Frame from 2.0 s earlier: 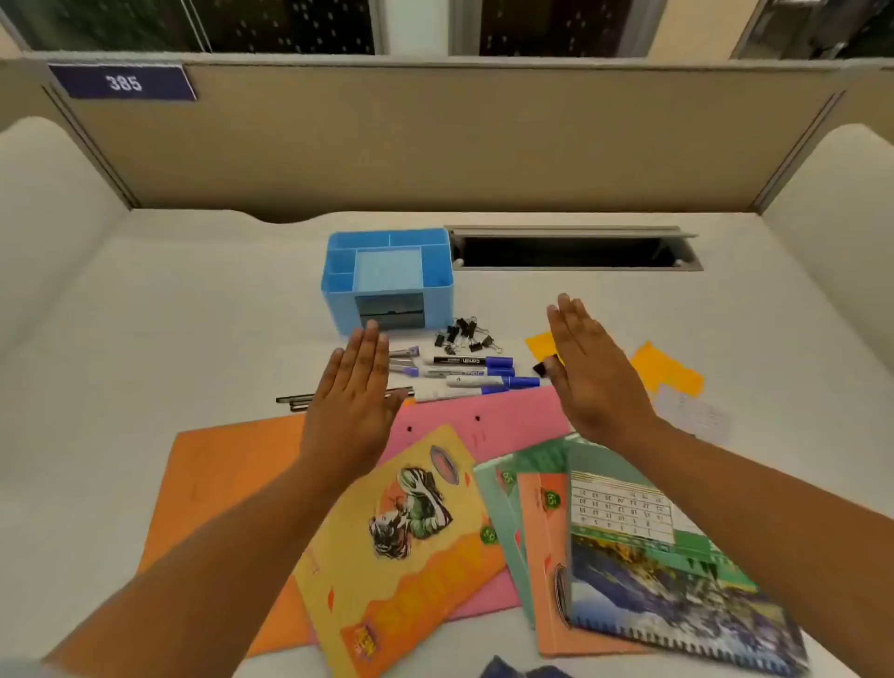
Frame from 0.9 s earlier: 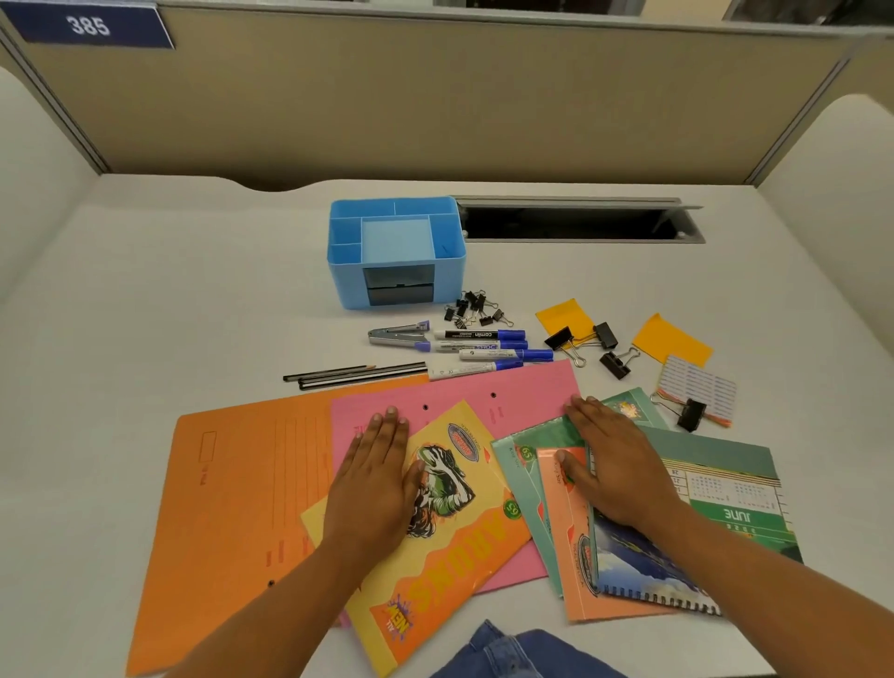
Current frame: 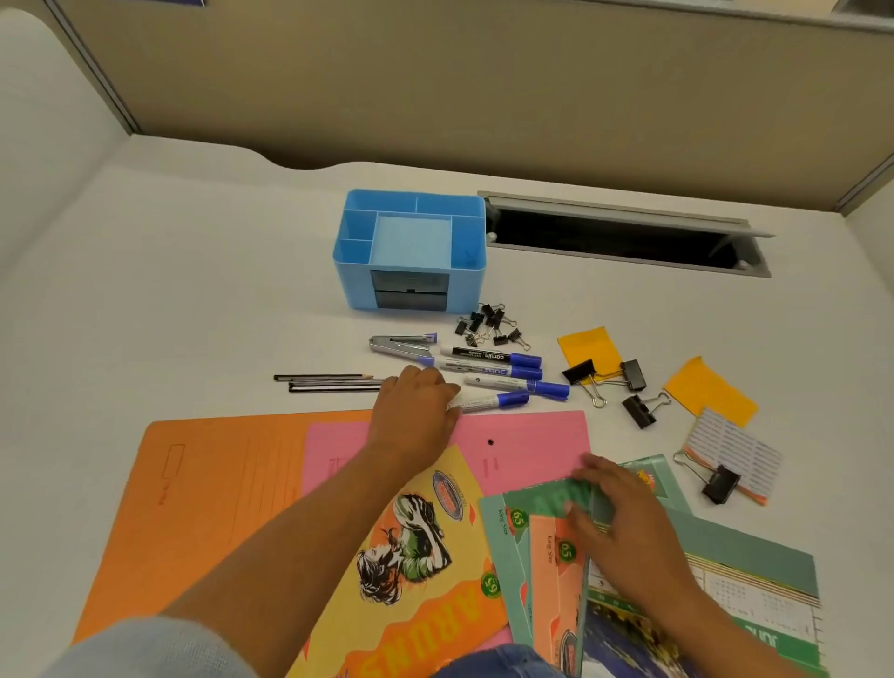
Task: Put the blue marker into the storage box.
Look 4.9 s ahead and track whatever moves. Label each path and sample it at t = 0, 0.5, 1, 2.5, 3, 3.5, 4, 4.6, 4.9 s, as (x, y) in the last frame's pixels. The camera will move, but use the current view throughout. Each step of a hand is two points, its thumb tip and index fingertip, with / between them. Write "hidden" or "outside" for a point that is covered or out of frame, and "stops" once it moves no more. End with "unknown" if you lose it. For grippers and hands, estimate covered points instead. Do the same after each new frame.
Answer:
white marker with blue cap: (483, 403) (487, 393) (515, 334) (457, 253) stops
white marker with blue cap: (515, 386) (515, 386) (515, 386) (515, 386) (515, 386) (517, 389) (539, 282) (489, 226) (474, 245)
left hand: (458, 398)/(458, 372) (459, 394)/(460, 378) (479, 347)/(476, 339) (425, 399)/(404, 379) (435, 384)/(416, 354) (462, 393)/(446, 353) (439, 394)/(416, 360) stops
right hand: (566, 502)/(570, 465) (559, 420)/(559, 399) (530, 336)/(525, 310) (475, 268)/(479, 233) (550, 393)/(547, 367) (553, 399)/(543, 383) (565, 288)/(559, 269) (496, 218)/(495, 204) (477, 243)/(472, 228)

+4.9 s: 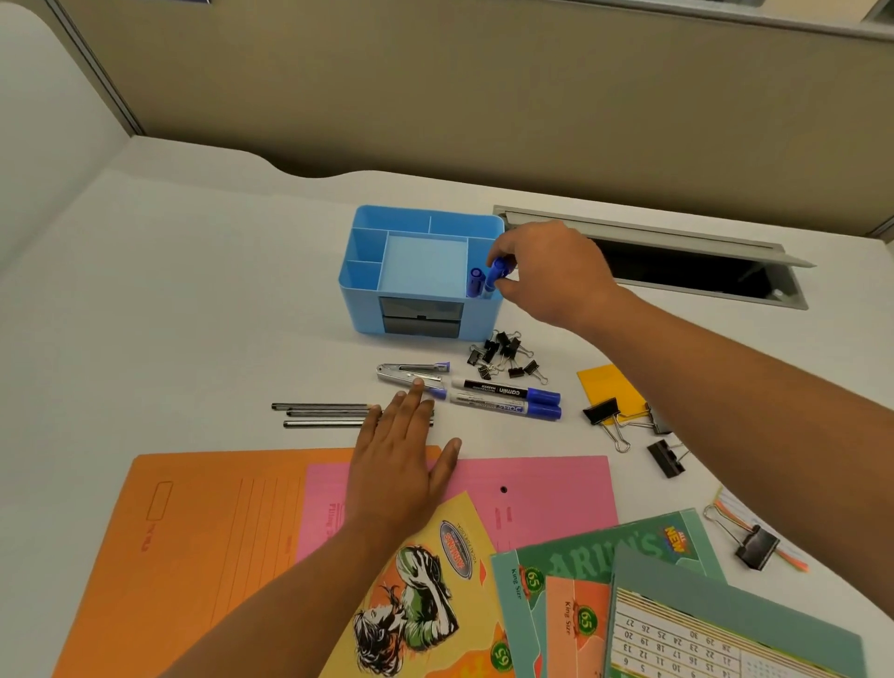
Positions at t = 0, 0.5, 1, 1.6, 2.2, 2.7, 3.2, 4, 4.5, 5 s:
white marker with blue cap and blue lettering: (506, 407) (506, 407) (506, 407) (507, 408) (537, 389) (541, 227) (498, 272) (501, 288) stops
black-labelled marker with blue cap: (507, 391) (507, 391) (507, 391) (507, 391) (507, 391) (507, 391) (507, 391) (507, 391) (507, 395) (502, 418)
right hand: (498, 273)/(493, 256) (498, 288)/(487, 257) (562, 373)/(556, 361) (547, 418)/(543, 400) (572, 397)/(569, 383) (558, 219)/(562, 202) (503, 267)/(489, 251) (545, 318)/(544, 305) (537, 405)/(533, 386) (539, 404)/(531, 380)

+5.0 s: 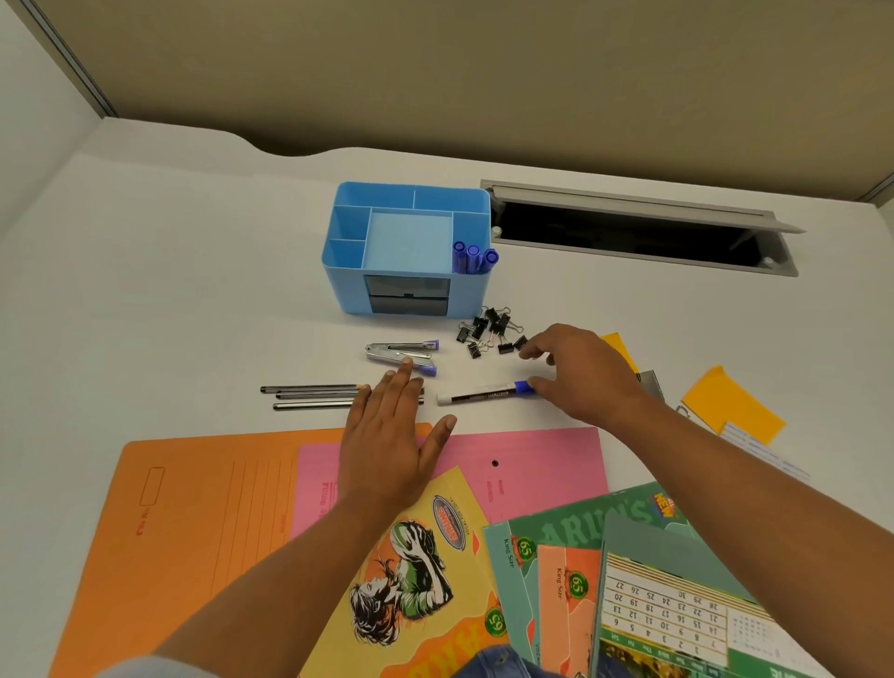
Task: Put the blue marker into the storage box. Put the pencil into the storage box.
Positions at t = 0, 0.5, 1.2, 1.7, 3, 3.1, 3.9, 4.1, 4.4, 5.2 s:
black-labelled marker with blue cap: (492, 393) (491, 399) (541, 189) (475, 226) (467, 245) stops
black and silver striped pencil: (345, 396) (345, 396) (345, 396) (345, 396) (345, 396) (345, 396) (345, 396) (330, 406) (332, 408) (325, 396)
left hand: (447, 412)/(417, 380) (446, 411)/(417, 380) (448, 412)/(418, 379) (447, 412)/(419, 378) (447, 413)/(419, 379) (446, 413)/(418, 378) (356, 397)/(367, 390) (372, 396)/(378, 393) (376, 402)/(376, 396) (392, 375)/(376, 356)
right hand: (528, 379)/(521, 355) (523, 398)/(514, 385) (557, 186)/(556, 157) (485, 224)/(472, 208) (516, 388)/(513, 363) (508, 421)/(508, 388) (505, 445)/(508, 410) (505, 444)/(508, 409) (506, 443)/(508, 408) (386, 371)/(377, 357)

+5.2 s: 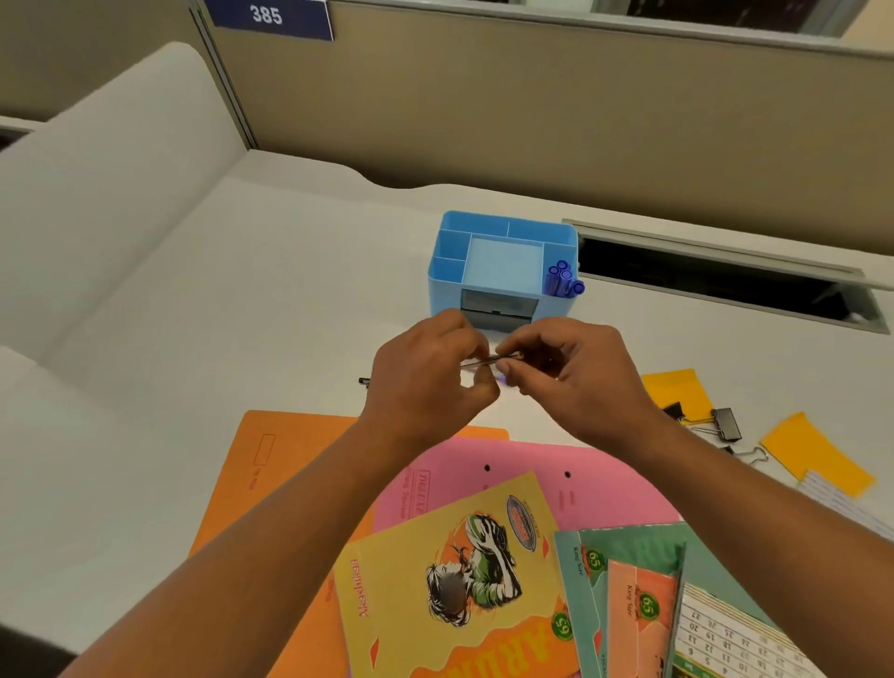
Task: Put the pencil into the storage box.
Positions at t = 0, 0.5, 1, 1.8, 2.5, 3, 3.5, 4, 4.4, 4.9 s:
black and silver striped pencil: (482, 361) (493, 242) (455, 251) (462, 268) stops
black and silver striped pencil: (436, 401) (436, 401) (432, 393) (423, 383) (485, 293) (473, 225) (457, 261) (467, 271) stops
black and silver striped pencil: (366, 380) (366, 380) (366, 380) (366, 380) (366, 380) (366, 380) (366, 380) (366, 380) (366, 380) (439, 359)
left hand: (495, 371)/(482, 354) (477, 380)/(475, 370) (482, 387)/(484, 388) (481, 369)/(478, 363) (502, 285)/(499, 272) (407, 374)/(389, 363) (405, 391)/(380, 369) (409, 394)/(392, 372) (429, 393)/(426, 375) (441, 379)/(436, 374)
right hand: (498, 363)/(493, 350) (529, 210)/(529, 202) (462, 232)/(459, 223) (477, 249)/(478, 236) (488, 291)/(483, 271) (477, 209)/(476, 201) (455, 258)/(456, 251) (469, 257)/(473, 234) (505, 408)/(500, 394) (518, 430)/(515, 428)

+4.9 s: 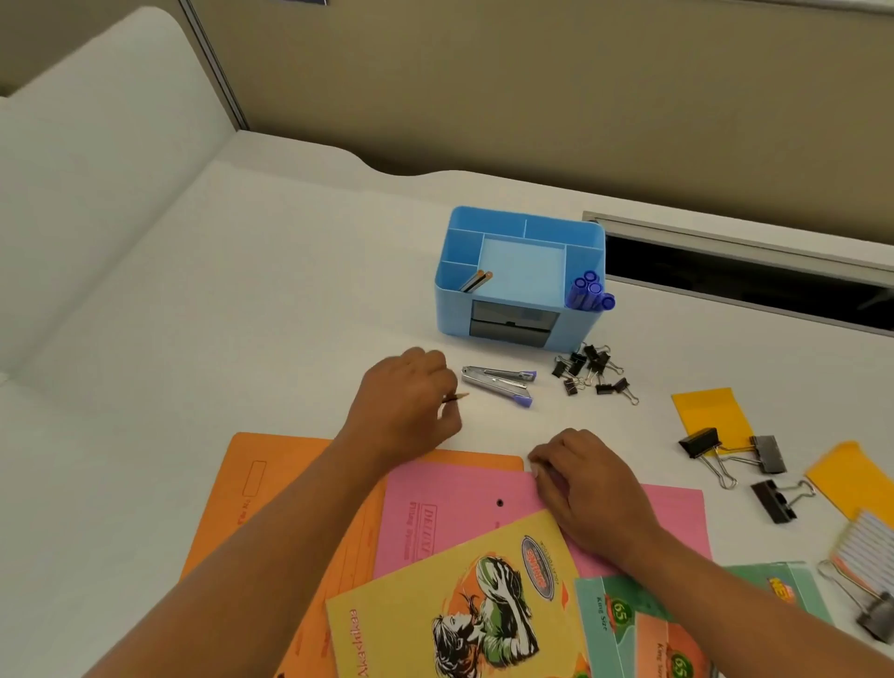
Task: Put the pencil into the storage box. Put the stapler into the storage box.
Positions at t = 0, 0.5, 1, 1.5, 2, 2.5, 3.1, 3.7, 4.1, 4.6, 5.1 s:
black and silver striped pencil: (448, 398) (441, 250) (438, 247) (454, 283) stops
silver stapler with purple tips: (499, 384) (499, 384) (499, 384) (499, 384) (499, 384) (499, 384) (499, 384) (497, 381) (508, 395) (555, 266) (518, 270)
left hand: (449, 403)/(444, 397) (444, 259)/(432, 249) (440, 247)/(432, 229) (451, 279)/(449, 263) (459, 297)/(440, 256) (481, 456)/(452, 424) (479, 459)/(450, 426) (478, 459)/(448, 427) (480, 462)/(450, 427) stops
right hand: (536, 463)/(531, 455) (538, 467)/(535, 458) (537, 467)/(534, 459) (538, 466)/(534, 457) (537, 466)/(533, 458) (538, 465)/(536, 458) (587, 436)/(585, 414) (501, 390)/(508, 372) (509, 403)/(510, 386) (567, 277)/(568, 262) (531, 267)/(530, 255)

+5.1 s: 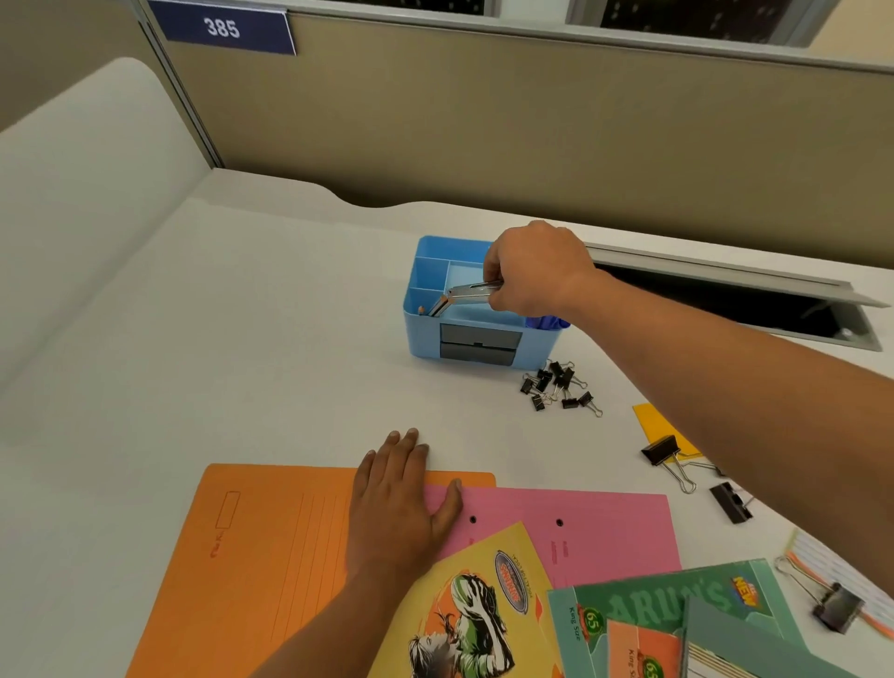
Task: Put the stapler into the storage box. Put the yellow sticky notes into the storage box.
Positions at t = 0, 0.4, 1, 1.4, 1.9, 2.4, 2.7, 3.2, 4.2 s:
yellow sticky note pad: (662, 428) (662, 428) (662, 428) (662, 428) (662, 428) (663, 427) (662, 425) (656, 307) (521, 263)
right hand: (492, 291)/(491, 280) (492, 299)/(494, 294) (510, 262)/(511, 263) (601, 482)/(596, 480) (684, 419)/(692, 404) (636, 449)/(673, 398) (647, 397)/(653, 390) (685, 299)/(688, 294) (540, 261)/(536, 256)

